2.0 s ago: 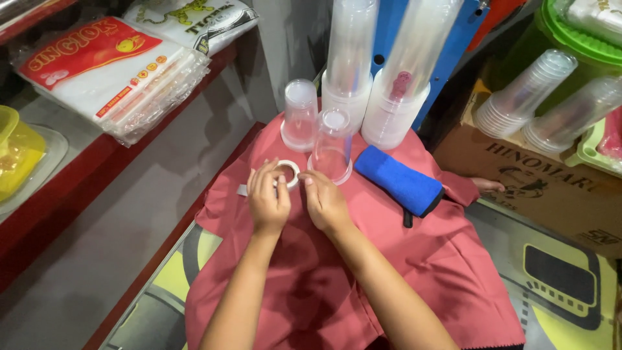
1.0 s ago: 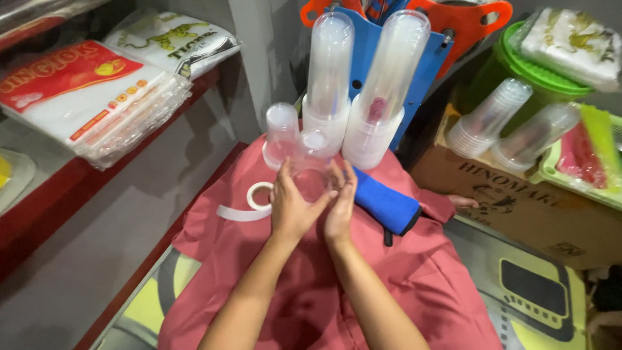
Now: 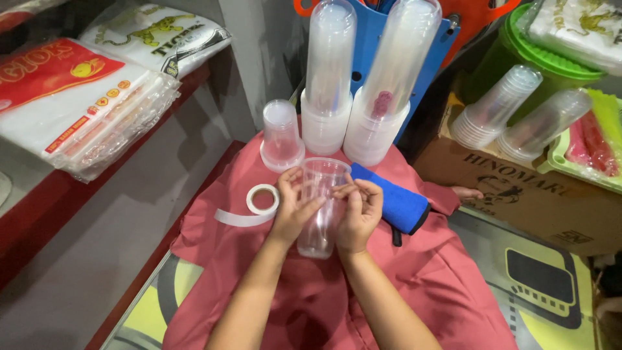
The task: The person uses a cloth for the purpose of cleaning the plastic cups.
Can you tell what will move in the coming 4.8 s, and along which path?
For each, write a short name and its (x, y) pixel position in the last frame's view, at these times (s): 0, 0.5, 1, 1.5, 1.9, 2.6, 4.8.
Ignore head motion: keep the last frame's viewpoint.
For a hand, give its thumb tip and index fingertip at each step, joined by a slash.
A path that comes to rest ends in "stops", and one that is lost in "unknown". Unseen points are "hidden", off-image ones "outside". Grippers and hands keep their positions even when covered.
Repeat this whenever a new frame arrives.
clear plastic cup: (320, 207) (320, 201) (312, 193) (314, 187) (322, 183) (329, 182) (427, 50)
round pink sticker: hidden (348, 181) (347, 185) (348, 199) (348, 196) (354, 194) (419, 81)
left hand: (323, 199)/(294, 168) (326, 200)/(282, 169) (338, 210)/(284, 192) (343, 221)/(294, 210) (353, 216)/(311, 203) (357, 217)/(321, 204) (355, 220)/(337, 190)
right hand: (355, 190)/(359, 181) (347, 188)/(350, 185) (351, 190)/(362, 184) (354, 201)/(363, 196) (354, 197)/(362, 192) (355, 191)/(363, 192) (459, 29)/outside

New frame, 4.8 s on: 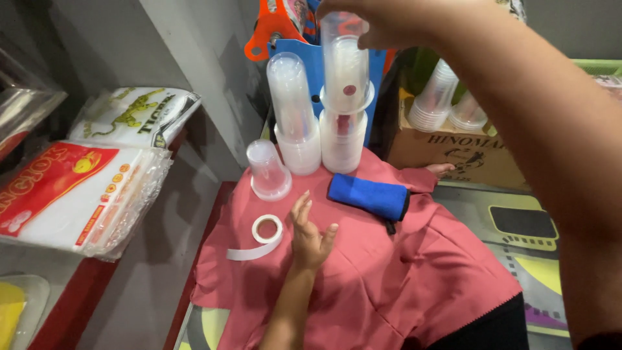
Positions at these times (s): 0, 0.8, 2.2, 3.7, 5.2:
clear plastic cup: (346, 63) (360, 75) (373, 52) stops
short stack of clear plastic cups: (469, 111) (469, 111) (469, 111) (352, 166) (329, 164)
left hand: (333, 225)/(309, 203) (343, 225)/(320, 203) (349, 204)/(338, 191) (359, 208)/(322, 167) (339, 199)/(305, 177)
right hand: (366, 39)/(324, 14) (358, 90)/(335, 44) (389, 152)/(386, 136) (346, 165)/(389, 122) (327, 198)/(353, 146)

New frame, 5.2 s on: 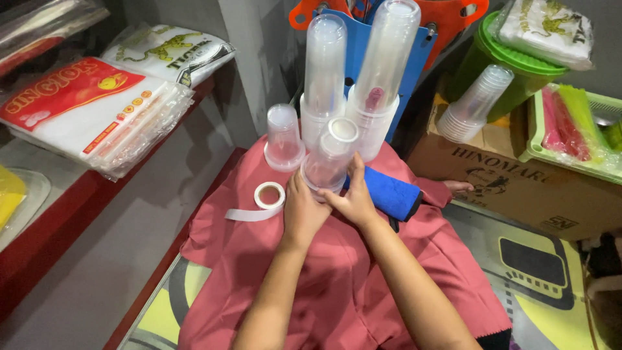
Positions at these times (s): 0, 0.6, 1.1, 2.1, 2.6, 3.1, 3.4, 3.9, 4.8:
folded blue cloth: (392, 194) (392, 194) (392, 194) (392, 194) (392, 194) (392, 194) (384, 197) (379, 173) (361, 183)
short stack of clear plastic cups: (329, 159) (328, 174) (330, 166) (322, 154) stops
clear plastic cup: hidden (367, 154) (415, 154) (310, 172) (304, 180) (304, 180) (312, 184) (316, 186) (322, 189)
left hand: (331, 196)/(303, 166) (332, 201)/(308, 169) (329, 199)/(303, 167) (331, 202)/(294, 168) (323, 207)/(291, 180) (324, 211)/(287, 179) (328, 213)/(292, 182) (330, 216)/(299, 179) (335, 217)/(310, 175)
right hand: (320, 192)/(357, 147) (346, 185)/(391, 156) (375, 181)/(419, 159) (340, 204)/(335, 166) (412, 258)/(420, 261) unknown

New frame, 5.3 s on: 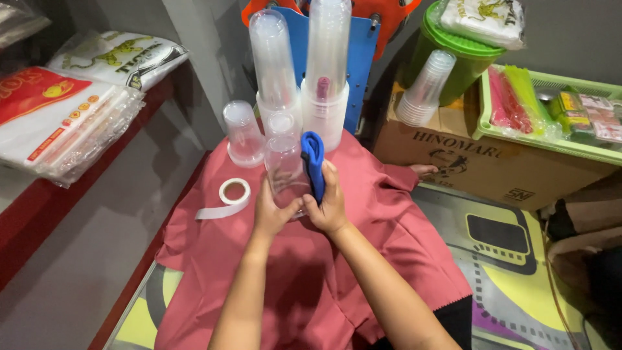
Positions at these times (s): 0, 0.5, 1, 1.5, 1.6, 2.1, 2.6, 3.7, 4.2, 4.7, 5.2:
folded blue cloth: (313, 166) (312, 164) (317, 170) (313, 169) (312, 166) (305, 182) (312, 192) (329, 195) (326, 195) (336, 194) (318, 201)
clear plastic cup: (286, 174) (287, 176) (291, 177) (290, 180) (289, 178) (284, 190) (285, 202) (290, 206) stops
left hand: (308, 201)/(282, 165) (301, 198)/(274, 166) (293, 191)/(272, 163) (306, 191)/(277, 163) (302, 191)/(272, 163) (299, 200)/(268, 172) (293, 215)/(267, 187) (308, 231)/(268, 191) (304, 228)/(268, 197) (302, 228)/(271, 192) (297, 220)/(274, 194)
right hand: (305, 197)/(321, 162) (315, 184)/(322, 157) (322, 175)/(324, 157) (314, 186)/(318, 159) (314, 185)/(318, 158) (311, 193)/(313, 165) (330, 189)/(324, 172) (351, 191)/(339, 189) (348, 189)/(333, 187) (357, 190)/(349, 192) (313, 224)/(325, 202)

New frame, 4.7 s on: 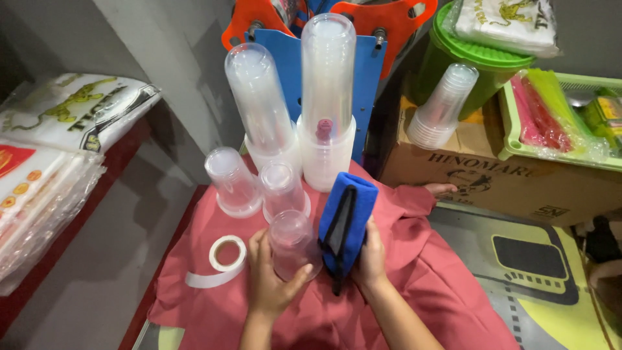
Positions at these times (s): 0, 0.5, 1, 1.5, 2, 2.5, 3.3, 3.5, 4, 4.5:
folded blue cloth: (346, 225) (327, 246) (326, 246) (326, 248) (327, 237) (335, 233) (339, 229) (336, 231) (331, 231) (327, 230)
clear plastic cup: (294, 245) (293, 245) (296, 246) (296, 246) (298, 244) (306, 240) (309, 240) (307, 239) (304, 242) (300, 241)
left hand: (310, 268)/(272, 228) (304, 261)/(276, 229) (313, 273)/(283, 224) (311, 269)/(283, 225) (311, 258)/(286, 222) (323, 264)/(287, 220) (324, 267)/(290, 224) (330, 272)/(288, 220) (316, 257)/(287, 223) (319, 259)/(282, 222)
right hand: (369, 216)/(360, 218) (323, 268)/(335, 242) (334, 278)/(333, 233) (336, 274)/(336, 240) (331, 260)/(339, 224) (348, 255)/(347, 213) (352, 237)/(349, 208) (349, 241)/(344, 209) (348, 232)/(341, 203) (344, 227)/(334, 198)

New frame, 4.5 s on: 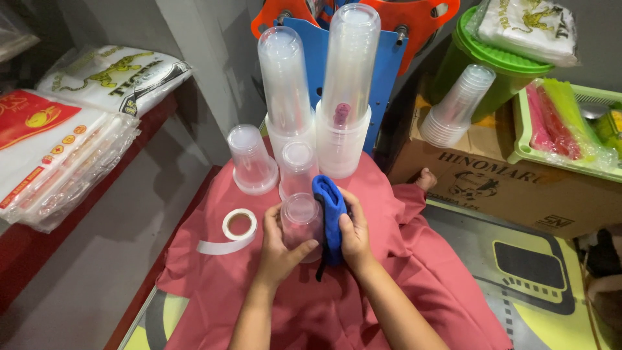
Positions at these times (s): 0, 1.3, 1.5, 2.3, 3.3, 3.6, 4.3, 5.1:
folded blue cloth: (329, 216) (329, 212) (330, 212) (324, 207) (324, 207) (325, 207) (328, 204) (359, 223)
clear plastic cup: (302, 226) (304, 221) (302, 219) (294, 215) (293, 214) (294, 215) (297, 211) (301, 214)
left hand: (319, 244)/(287, 206) (319, 244)/(292, 203) (315, 237)/(285, 199) (309, 230)/(277, 191) (308, 227)/(278, 195) (308, 227)/(280, 196) (309, 225)/(284, 192) (311, 228)/(287, 195)
right hand: (346, 214)/(339, 187) (345, 204)/(335, 185) (346, 203)/(336, 183) (339, 197)/(329, 179) (349, 187)/(326, 183) (347, 188)/(325, 187) (342, 188)/(328, 187) (374, 221)/(368, 209)

